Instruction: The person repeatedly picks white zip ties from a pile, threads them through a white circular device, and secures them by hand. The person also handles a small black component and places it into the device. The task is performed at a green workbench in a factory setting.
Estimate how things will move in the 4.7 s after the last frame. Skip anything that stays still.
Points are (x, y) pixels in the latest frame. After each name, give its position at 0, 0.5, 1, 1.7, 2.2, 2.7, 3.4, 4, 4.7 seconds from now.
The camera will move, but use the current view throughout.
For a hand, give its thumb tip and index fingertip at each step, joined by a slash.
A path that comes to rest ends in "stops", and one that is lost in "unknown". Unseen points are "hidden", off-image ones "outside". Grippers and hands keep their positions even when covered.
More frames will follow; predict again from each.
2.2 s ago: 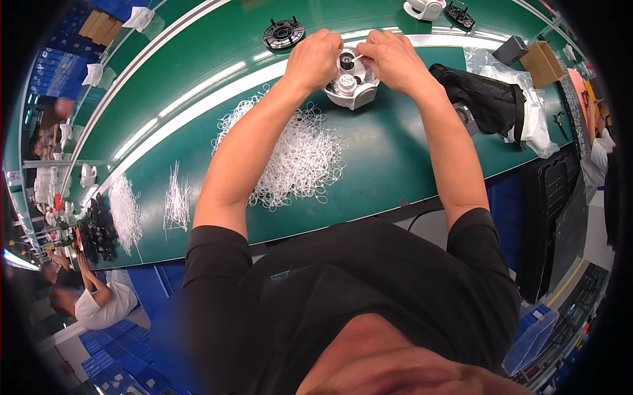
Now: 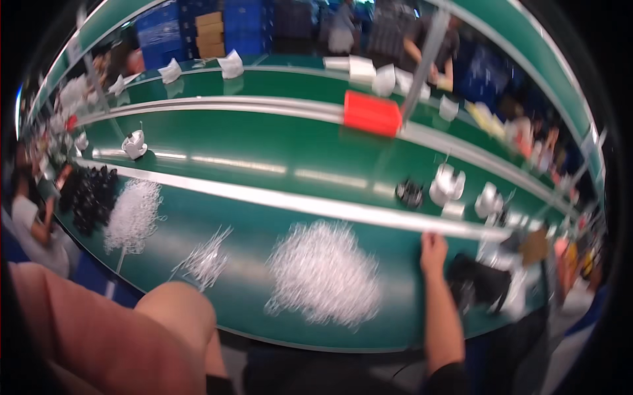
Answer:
white zip tie: hidden hidden hidden hidden hidden hidden (180, 262) (172, 256) (311, 252)
right hand: (424, 232)/(424, 234) (431, 235)/(433, 238) (431, 231)/(431, 232) (431, 227)/(431, 230) (435, 231)/(434, 232) (440, 229)/(439, 228) (435, 224)/(435, 224) (427, 227)/(429, 226) (330, 258)/(333, 237)

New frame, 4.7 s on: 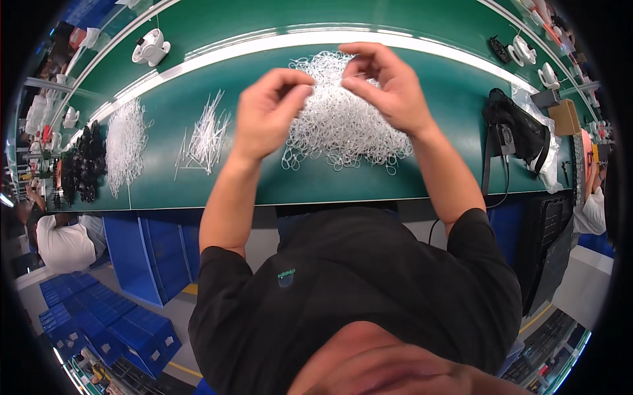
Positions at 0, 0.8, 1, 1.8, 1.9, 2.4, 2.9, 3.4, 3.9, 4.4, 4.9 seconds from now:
white zip tie: hidden hidden hidden hidden hidden hidden hidden (219, 100) (273, 72) (275, 82) (216, 95)
left hand: (305, 90)/(309, 82) (305, 82)/(303, 76) (305, 81)/(300, 77) (310, 85)/(308, 81) (311, 85)/(308, 81) (326, 96)/(323, 88) (214, 116)/(209, 116) (223, 117)/(221, 115) (271, 79)/(269, 74) (276, 86)/(275, 81) (215, 100)/(213, 97)
right hand: (345, 82)/(343, 56) (317, 95)/(318, 86) (324, 94)/(324, 81) (325, 92)/(324, 84) (325, 93)/(324, 85) (331, 88)/(332, 82) (329, 83)/(331, 79) (332, 85)/(333, 79) (309, 110)/(310, 87) (310, 111)/(311, 102) (311, 109)/(309, 97)

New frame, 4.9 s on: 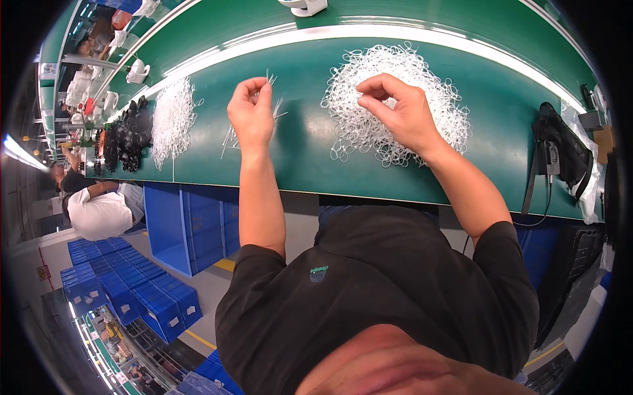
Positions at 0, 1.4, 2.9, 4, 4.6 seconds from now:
white zip tie: (268, 79) (361, 84) (368, 92) hidden hidden
white zip tie: hidden hidden hidden (321, 93) (348, 89)
left hand: (267, 84)/(265, 81) (357, 89)/(358, 80) (361, 100)/(364, 93) (311, 96)/(310, 93) (343, 92)/(336, 85)

